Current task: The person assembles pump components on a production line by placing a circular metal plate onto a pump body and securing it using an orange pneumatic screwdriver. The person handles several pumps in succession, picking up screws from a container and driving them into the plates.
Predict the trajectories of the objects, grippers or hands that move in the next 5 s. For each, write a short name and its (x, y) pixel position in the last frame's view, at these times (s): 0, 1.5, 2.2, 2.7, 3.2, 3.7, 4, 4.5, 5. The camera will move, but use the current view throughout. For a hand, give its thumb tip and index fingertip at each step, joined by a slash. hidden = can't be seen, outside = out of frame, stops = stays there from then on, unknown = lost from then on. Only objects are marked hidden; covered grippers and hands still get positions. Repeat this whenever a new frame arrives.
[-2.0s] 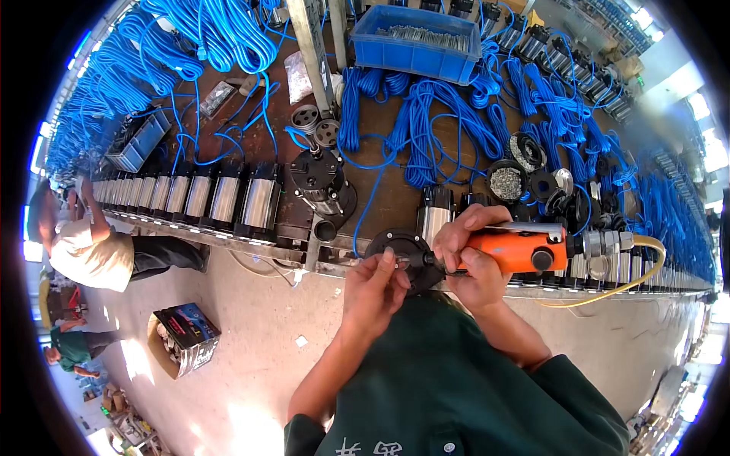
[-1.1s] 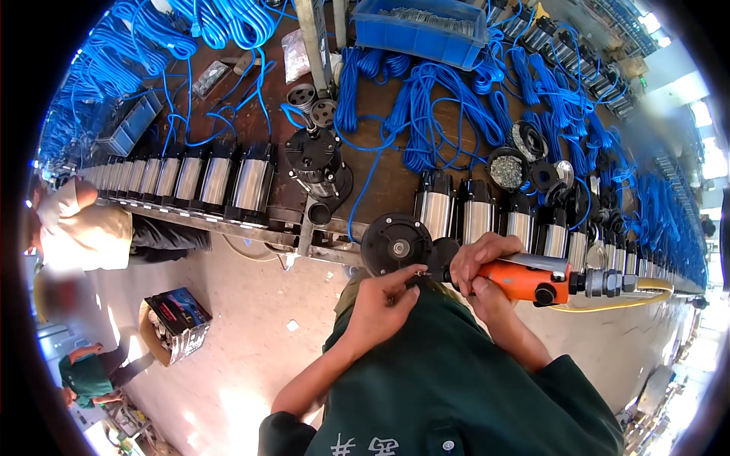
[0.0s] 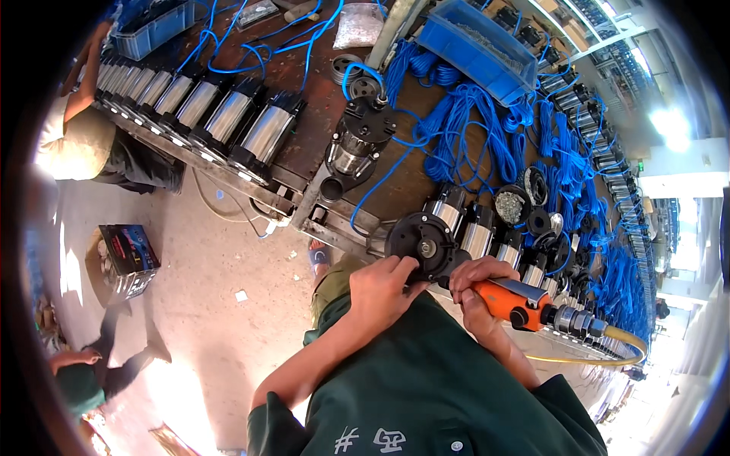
orange pneumatic screwdriver: (511, 304) (531, 255) (488, 227) (550, 245) (577, 271) (568, 294) (542, 285) (516, 281) (589, 297)
left hand: (425, 284)/(413, 268) (398, 235)/(402, 255) (388, 243)/(385, 225) (339, 228)/(352, 222) (438, 233)/(440, 238) (461, 255)/(461, 255) (449, 288)/(456, 257) (442, 272)/(439, 211) (440, 271)/(430, 211)
right hand: (462, 289)/(472, 272) (490, 248)/(506, 221) (429, 228)/(438, 202) (500, 236)/(510, 202) (555, 261)/(562, 232) (553, 283)/(561, 261) (520, 270)/(533, 254) (482, 261)/(488, 249) (575, 282)/(584, 259)

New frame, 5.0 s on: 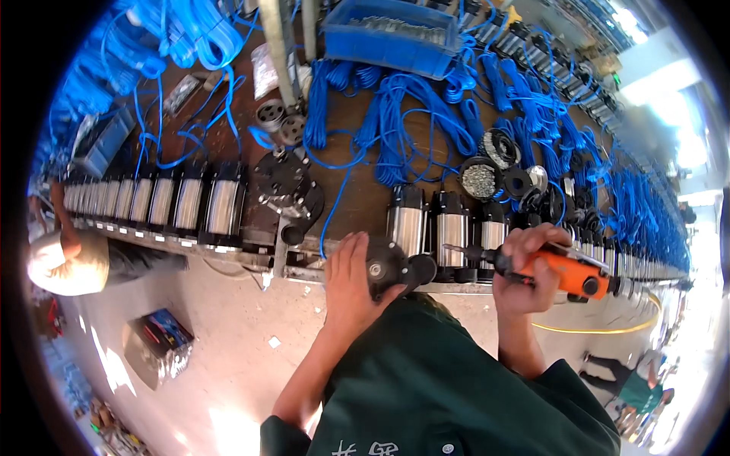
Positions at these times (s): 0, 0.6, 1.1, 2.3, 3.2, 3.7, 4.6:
orange pneumatic screwdriver: (566, 274) (536, 285) (505, 255) (504, 247) (518, 241) stops
steel pump with black end cover: (386, 269) (404, 247) (383, 243) (369, 279) (381, 276) (376, 283) (376, 285)
round shiny metal plate: (537, 178) (537, 178) (537, 178) (537, 178) (512, 209) (384, 279) (380, 278)
left hand: (401, 285)/(365, 235) (401, 258)/(391, 223) (405, 212)/(372, 209) (369, 261)/(358, 245) (368, 296)/(334, 245) (393, 310)/(348, 254) (396, 309)/(345, 259)
right hand: (537, 265)/(543, 233) (538, 268)/(540, 258) (506, 239)/(494, 235) (499, 235)/(495, 244) (526, 199)/(529, 189) (403, 270)/(397, 241) (399, 259)/(394, 236)

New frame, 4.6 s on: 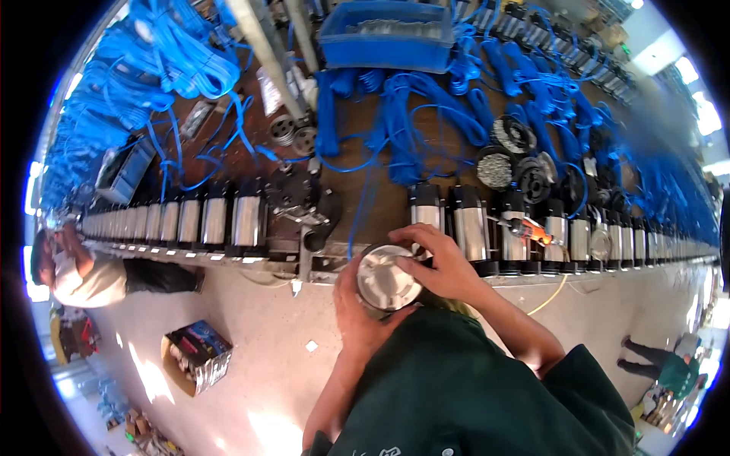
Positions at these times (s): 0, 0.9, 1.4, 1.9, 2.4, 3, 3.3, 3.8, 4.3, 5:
orange pneumatic screwdriver: (529, 230) (529, 230) (529, 230) (529, 230) (524, 231) (590, 263) (623, 303) (631, 295) (624, 272) (547, 259)
left hand: (410, 307)/(353, 262) (399, 282)/(397, 269) (476, 254)/(482, 254) (481, 224)/(501, 232) (493, 169)/(492, 176) (472, 165)/(469, 159) (481, 165)/(479, 161) (481, 153)/(469, 148) (420, 195)/(431, 192) (381, 239)/(389, 237)
right hand: (406, 258)/(400, 236) (492, 172)/(492, 165) (495, 168)/(495, 167) (524, 204)/(520, 202) (506, 214)/(494, 217) (571, 245)/(573, 237) (621, 276)/(616, 270) (614, 256)/(633, 229) (600, 247)/(615, 221) (496, 256)/(514, 218)

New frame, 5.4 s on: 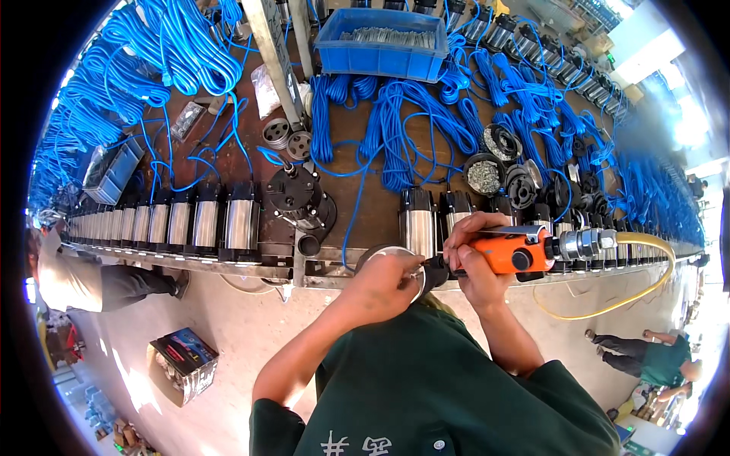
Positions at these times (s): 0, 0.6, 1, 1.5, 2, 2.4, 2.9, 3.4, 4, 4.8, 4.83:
orange pneumatic screwdriver: (510, 252) (482, 253) (478, 255) (490, 252) (488, 278) (484, 278) (466, 249) (437, 243) (450, 254) (537, 255) (536, 254)
left hand: (414, 280)/(426, 258) (389, 287)/(362, 261) (388, 286)/(365, 259) (362, 280)/(351, 267) (338, 285)/(357, 287) (350, 281)/(369, 284) (360, 257)/(377, 259) (345, 275)/(339, 258) (345, 271)/(352, 273) (421, 273)/(418, 269) (421, 272)/(418, 269)
right hand: (459, 251)/(472, 225) (428, 257)/(435, 235) (425, 259)/(430, 237) (433, 255)/(437, 229) (425, 279)/(438, 250) (423, 283)/(434, 257) (411, 255)/(418, 230) (385, 258)/(385, 238) (395, 260)/(392, 235) (496, 253)/(508, 230) (496, 252)/(509, 229)

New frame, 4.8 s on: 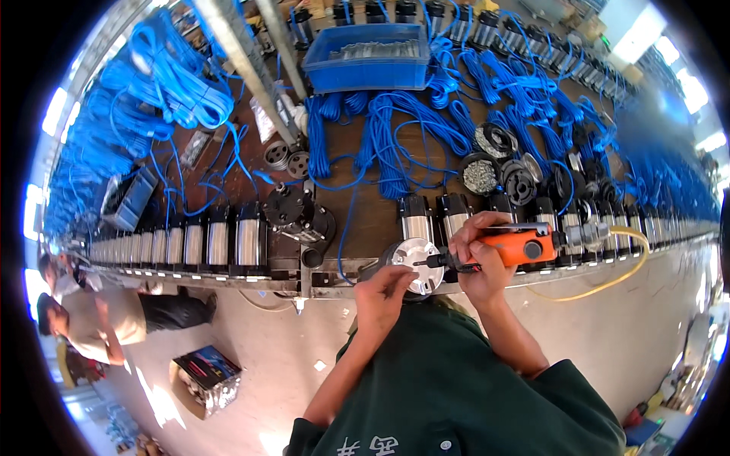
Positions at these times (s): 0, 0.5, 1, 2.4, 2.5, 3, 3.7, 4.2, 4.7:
orange pneumatic screwdriver: (516, 246) (510, 235) (509, 232) (500, 271) (500, 270) (505, 270) (547, 244) stops
steel pump with black end cover: (407, 269) (407, 269) (407, 269) (415, 271) (416, 271) (419, 272) (423, 265) (375, 273) (359, 211)
round shiny metal plate: (416, 266) (416, 266) (416, 266) (418, 269) (419, 269) (412, 271) (414, 272) (360, 298) hidden
left hand: (410, 275)/(408, 272) (399, 280)/(399, 275) (399, 279)/(398, 275) (431, 289)/(415, 233) (431, 288)/(415, 232) (430, 291)/(422, 234) (429, 292)/(433, 244) (395, 303)/(333, 246) (376, 250)/(379, 258)
right hand: (473, 247)/(482, 223) (475, 241)/(477, 219) (479, 238)/(477, 219) (452, 277)/(460, 264) (453, 277)/(461, 263) (458, 275)/(459, 252) (539, 231)/(537, 234) (404, 232)/(369, 257) (356, 230)/(364, 206)

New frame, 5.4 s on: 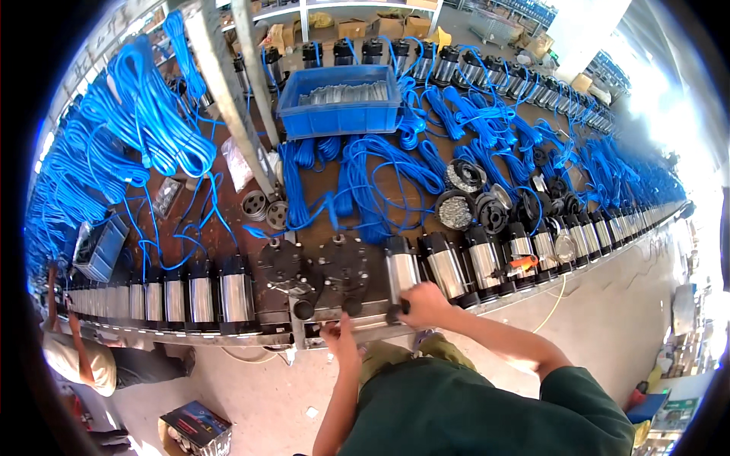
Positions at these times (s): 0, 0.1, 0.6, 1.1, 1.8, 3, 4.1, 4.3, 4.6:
steel pump with white impeller: (401, 274) (398, 295) (454, 315) (439, 314) (458, 311) stops
black ring-shaped pump cover: (492, 212) (492, 212) (492, 212) (492, 212) (479, 211) (402, 306) (447, 279) (430, 275) (414, 272)
left hand: (344, 315)/(340, 321) (349, 318)/(365, 324) (373, 325)/(381, 328) (383, 323)/(376, 321) (454, 310)/(457, 309) (420, 317)/(363, 287) (451, 301)/(422, 268) (440, 296)/(405, 270) (423, 297)/(389, 270)
right hand: (403, 313)/(409, 304) (408, 304)/(412, 296) (483, 283)/(478, 287) (462, 287)/(456, 293) (487, 218)/(486, 202) (476, 161)/(479, 160) (469, 259)/(462, 252) (457, 283)/(454, 272) (454, 211)/(456, 209)

